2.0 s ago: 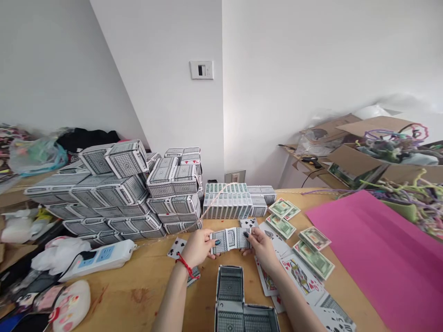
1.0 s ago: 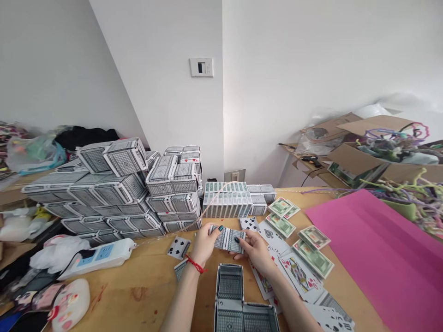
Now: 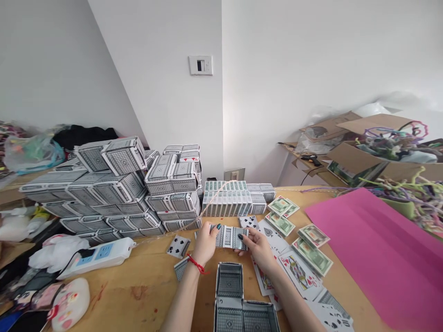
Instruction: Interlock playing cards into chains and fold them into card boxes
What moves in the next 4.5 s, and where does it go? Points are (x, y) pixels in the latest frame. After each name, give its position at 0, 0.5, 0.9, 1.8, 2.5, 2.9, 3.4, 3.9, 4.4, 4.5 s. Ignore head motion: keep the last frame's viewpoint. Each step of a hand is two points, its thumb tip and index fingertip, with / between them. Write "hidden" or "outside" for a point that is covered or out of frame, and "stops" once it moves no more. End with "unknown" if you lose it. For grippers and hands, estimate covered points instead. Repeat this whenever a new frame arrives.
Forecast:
folded grey-backed playing card: (182, 268) (182, 268) (182, 268) (182, 268) (182, 268) (182, 268) (182, 268) (191, 269) (225, 242) (227, 241)
left hand: (216, 227)/(216, 232) (220, 228)/(219, 232) (222, 228)/(221, 232) (227, 237)/(224, 234) (231, 236)/(224, 236) (230, 233)/(223, 235) (229, 237)/(227, 237) (184, 282)/(186, 262) (219, 239)/(222, 222) (223, 235)/(227, 226)

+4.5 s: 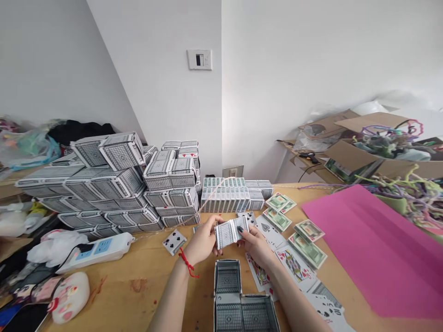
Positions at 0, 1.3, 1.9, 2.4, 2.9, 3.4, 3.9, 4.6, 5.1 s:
chain of interlocked playing cards: (237, 229) (226, 240) (213, 225) (213, 225) (215, 226) (216, 227) (217, 228) (224, 231) (228, 232)
ace of spades card: (266, 228) (263, 232) (257, 219) (240, 234) (236, 240) (237, 241) (236, 242) (235, 242) (239, 242)
left hand: (221, 230)/(225, 222) (230, 239)/(229, 238) (214, 215)/(216, 221) (215, 215)/(216, 224) (216, 216)/(220, 218) (216, 216)/(219, 222) (219, 217)/(221, 222) (223, 217)/(224, 224) (226, 218)/(229, 223)
right hand: (241, 230)/(238, 232) (267, 234)/(273, 233) (261, 222)/(264, 227) (239, 251)/(238, 232) (234, 255)/(227, 234) (234, 255)/(228, 233) (234, 257)/(227, 236) (227, 264)/(237, 214) (246, 245)/(247, 205)

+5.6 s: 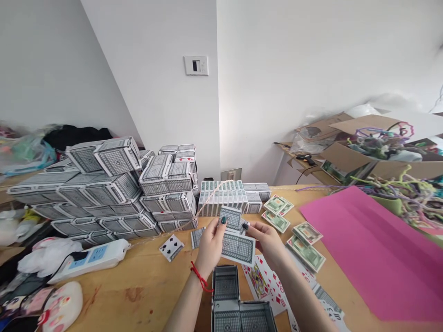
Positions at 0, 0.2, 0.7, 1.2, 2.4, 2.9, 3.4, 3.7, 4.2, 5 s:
chain of interlocked playing cards: (228, 237) (220, 229) (214, 222) (214, 223) (221, 226) (220, 228) (220, 231) (214, 236) (215, 238) (219, 237)
ace of spades card: (239, 248) (231, 239) (224, 228) (223, 230) hidden hidden hidden hidden hidden hidden
small folded card sleeve: (233, 219) (241, 219) (247, 226) (246, 224) (243, 224) (236, 227) (238, 227) (232, 231) stops
left hand: (225, 222)/(229, 229) (213, 218)/(217, 222) (216, 219)/(212, 213) (205, 216)/(209, 211) (213, 220)/(214, 223) (211, 222)/(213, 223) (201, 216)/(210, 206) (194, 215)/(201, 204) (194, 218)/(205, 211) (206, 218)/(204, 211)
right hand: (246, 226)/(244, 232) (251, 221)/(249, 224) (251, 220)/(250, 224) (252, 220)/(252, 221) (248, 223)/(248, 222) (241, 227)/(241, 210) (236, 232)/(241, 211) (229, 236)/(227, 234) (224, 245)/(229, 231) (226, 245)/(232, 232)

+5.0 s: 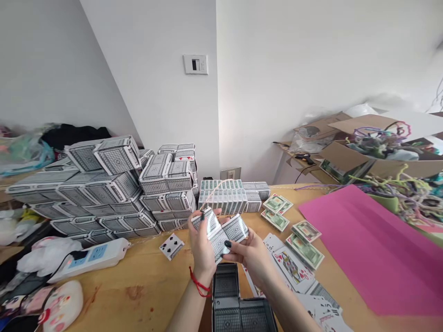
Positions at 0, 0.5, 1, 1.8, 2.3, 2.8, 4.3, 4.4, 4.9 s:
chain of interlocked playing cards: (219, 235) (217, 221) (209, 219) (213, 221) (213, 220) (213, 222) (204, 234) stops
small folded card sleeve: (235, 230) (232, 219) hidden hidden hidden hidden hidden hidden hidden
queen of diamonds card: hidden hidden hidden (271, 251) (270, 250) (270, 250) (252, 236) stops
left hand: (206, 216)/(204, 210) (226, 223)/(221, 216) (219, 222)/(215, 214) (221, 224)/(217, 218) (220, 223)/(218, 222) (221, 224)/(219, 220) (204, 240)/(204, 235) (205, 240)/(206, 234) (208, 236)/(208, 226)
right hand: (226, 243)/(232, 230) (239, 230)/(243, 214) (263, 240)/(261, 226) (271, 250)/(270, 238) (273, 252)/(271, 242) (279, 259)/(272, 242) (260, 234)/(251, 219) (259, 236)/(250, 220) (257, 236)/(250, 222)

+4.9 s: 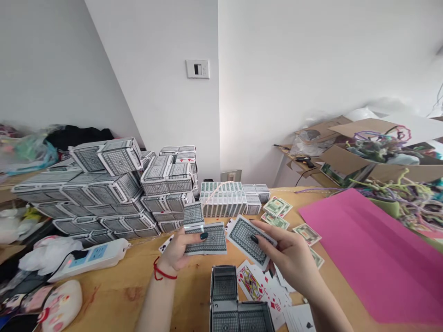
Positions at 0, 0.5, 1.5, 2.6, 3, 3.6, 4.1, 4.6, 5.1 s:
chain of interlocked playing cards: (204, 233) (205, 234) (212, 237) (221, 242) (221, 240) (214, 235) (226, 234) (219, 236) (218, 237)
queen of diamonds card: (251, 242) (252, 240) (250, 248) (257, 250) (255, 245) (256, 218) (262, 224) (253, 225) (253, 229)
left hand: (207, 238)/(207, 228) (210, 237)/(210, 222) (216, 238)/(217, 224) (222, 240)/(223, 223) (222, 240)/(222, 228) (217, 233)/(222, 229) (217, 222)/(206, 202) (220, 232)/(221, 222) (220, 233)/(222, 222)
right hand: (255, 238)/(248, 225) (256, 235)/(249, 223) (256, 241)/(244, 235) (260, 237)/(246, 233) (261, 234)/(248, 235) (273, 212)/(264, 205) (260, 223)/(266, 204) (254, 223)/(249, 220) (254, 226)/(251, 230)

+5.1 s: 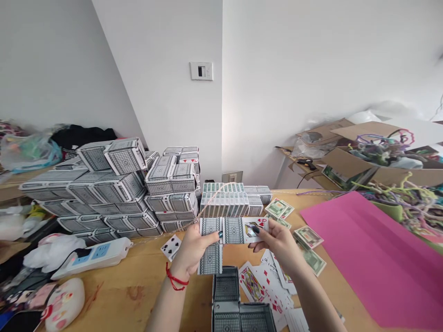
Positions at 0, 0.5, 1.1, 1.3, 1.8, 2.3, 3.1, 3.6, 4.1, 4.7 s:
chain of interlocked playing cards: (221, 237) (225, 238) (228, 237) (228, 237) (228, 237) (229, 231) (226, 241) (226, 245) (230, 244) (229, 238)
left hand: (223, 234)/(225, 222) (228, 233)/(230, 226) (231, 234)/(228, 226) (232, 234)/(229, 227) (233, 233)/(231, 228) (233, 235)/(235, 236) (231, 241)/(228, 247) (230, 243)/(230, 247) (237, 242)/(237, 242) (233, 235)/(233, 233)
right hand: (257, 227)/(254, 230) (250, 228)/(250, 235) (251, 227)/(247, 230) (250, 227)/(246, 230) (250, 226)/(241, 226) (250, 231)/(245, 238) (246, 246)/(249, 250) (254, 244)/(252, 249) (257, 229)/(264, 245) (263, 223)/(261, 235)

